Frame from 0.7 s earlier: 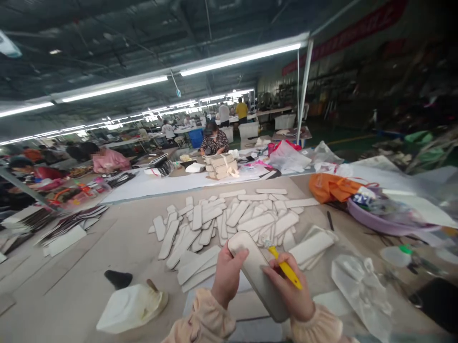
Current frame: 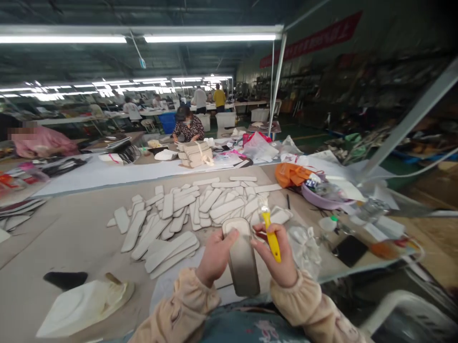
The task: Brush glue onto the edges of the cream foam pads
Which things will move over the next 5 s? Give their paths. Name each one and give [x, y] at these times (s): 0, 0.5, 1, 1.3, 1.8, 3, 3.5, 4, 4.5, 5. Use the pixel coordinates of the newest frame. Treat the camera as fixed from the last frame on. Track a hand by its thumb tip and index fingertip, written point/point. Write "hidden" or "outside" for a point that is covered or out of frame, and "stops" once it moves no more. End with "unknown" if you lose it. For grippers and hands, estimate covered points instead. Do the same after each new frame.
yellow-handled glue brush: [271, 235] [266, 236] [268, 242] [271, 243] [281, 247] [288, 254] [298, 250] [299, 253] [274, 235] [265, 221]
cream foam pad: [242, 257] [242, 260] [249, 275] [252, 276] [261, 279] [237, 238] [240, 242] [247, 253] [240, 247] [239, 241]
left hand: [237, 232]/[242, 230] [241, 240]/[240, 237] [241, 241]/[245, 251] [241, 241]/[245, 252] [257, 256]/[258, 250] [210, 214]/[215, 212] [213, 230]/[213, 224] [217, 243]/[217, 241] [214, 241]/[215, 240] [217, 231]/[220, 235]
right hand: [254, 244]/[266, 234] [252, 240]/[263, 236] [253, 244]/[263, 241] [256, 247]/[267, 242] [264, 251]/[276, 245] [273, 264]/[285, 254] [284, 254]/[294, 250] [285, 249]/[293, 248] [264, 239]/[271, 237] [257, 226]/[264, 224]

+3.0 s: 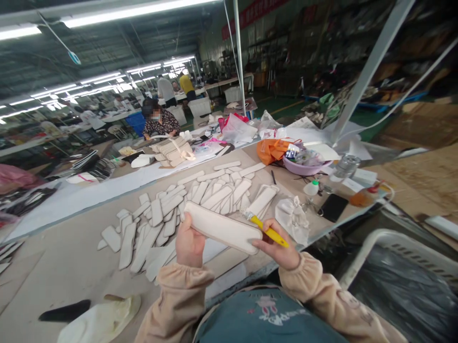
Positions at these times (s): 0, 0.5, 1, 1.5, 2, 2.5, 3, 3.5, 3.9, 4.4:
yellow-handled glue brush: [268, 231] [278, 224] [280, 226] [260, 214] [250, 203] [272, 213] [298, 245] [307, 256] [260, 250] [160, 277]
cream foam pad: [223, 228] [227, 230] [237, 238] [234, 232] [232, 227] [218, 197] stops
left hand: [189, 213]/[194, 209] [196, 227]/[195, 221] [203, 238]/[204, 236] [205, 234]/[206, 234] [208, 224]/[212, 226] [204, 196]/[201, 196] [231, 260]/[231, 241] [222, 270]/[220, 255] [193, 298]/[193, 290] [168, 326]/[175, 313]
right hand: [256, 244]/[266, 231] [265, 232]/[275, 225] [267, 226]/[275, 223] [251, 220]/[258, 216] [243, 209]/[250, 205] [263, 213]/[270, 214] [292, 244]/[290, 244] [302, 255]/[298, 251] [256, 250]/[253, 248] [158, 278]/[158, 281]

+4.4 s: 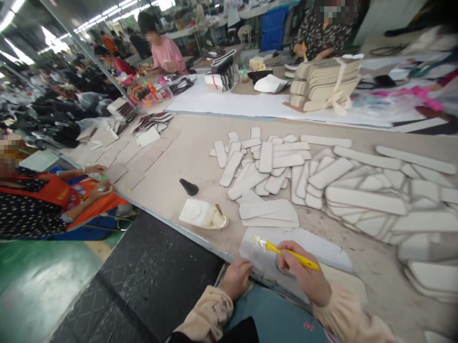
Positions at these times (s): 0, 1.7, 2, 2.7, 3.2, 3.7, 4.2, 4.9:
yellow-handled glue brush: [286, 253] [229, 230] [245, 230] [330, 283] [319, 274] [395, 314] [335, 290] [380, 313]
right hand: [285, 253]/[279, 252] [232, 235]/[226, 236] [243, 233]/[238, 231] [331, 281]/[324, 278] [320, 273]/[313, 272] [389, 305]/[380, 303] [335, 289]/[327, 286] [375, 307]/[367, 304]

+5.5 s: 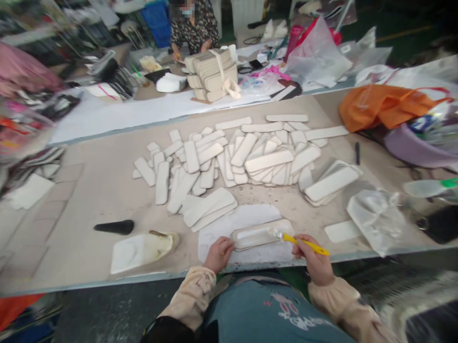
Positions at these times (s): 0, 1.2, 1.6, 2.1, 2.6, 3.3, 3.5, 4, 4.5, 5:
yellow-handled glue brush: [301, 243] [334, 236] [339, 250] [304, 225] [294, 221] [293, 220] [293, 220] [292, 219] [292, 219] [256, 234]
cream foam pad: hidden [264, 238] [283, 261] [265, 240] [262, 234] stops
left hand: [230, 247]/[233, 244] [233, 250]/[239, 250] [259, 259]/[260, 266] [241, 242]/[238, 235] [238, 232]/[238, 232] [233, 239]/[228, 234] [234, 239]/[230, 232] stops
right hand: [297, 240]/[294, 238] [323, 244]/[328, 238] [330, 252]/[332, 250] [295, 228]/[296, 228] [288, 226]/[287, 225] [287, 224]/[287, 223] [286, 224]/[287, 223] [287, 224]/[286, 223] [288, 224]/[285, 223] [257, 245]/[256, 241]

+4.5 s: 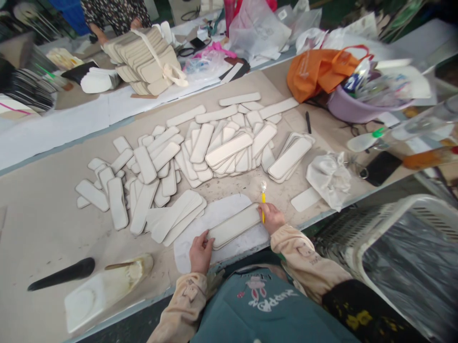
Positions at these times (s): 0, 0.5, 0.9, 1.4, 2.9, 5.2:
yellow-handled glue brush: [263, 203] [232, 229] [261, 213] [265, 204] [451, 155] [359, 190]
cream foam pad: [235, 226] [234, 226] [232, 226] [235, 225] [287, 199] [230, 113]
left hand: [212, 239]/[208, 232] [213, 238]/[208, 230] [212, 238]/[208, 230] [212, 239]/[209, 231] [290, 243]/[282, 229] [242, 112]/[239, 113]
right hand: [260, 209]/[258, 208] [233, 239]/[232, 235] [258, 224]/[258, 220] [262, 212]/[260, 209] [422, 178]/[436, 156] [354, 190]/[351, 191]

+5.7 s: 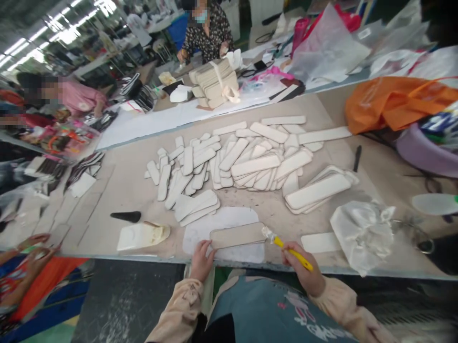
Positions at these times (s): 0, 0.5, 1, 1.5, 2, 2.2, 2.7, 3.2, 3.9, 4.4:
yellow-handled glue brush: [289, 250] [237, 248] [216, 244] [265, 241] [217, 246] [225, 246] [257, 248] [220, 243] [248, 243] [243, 252]
right hand: [285, 253]/[283, 254] [235, 252]/[235, 254] [215, 246]/[215, 249] [260, 238]/[261, 241] [215, 247]/[215, 250] [223, 247]/[222, 250] [252, 246]/[253, 248] [218, 244]/[218, 246] [244, 243]/[243, 246] [240, 254]/[240, 254]

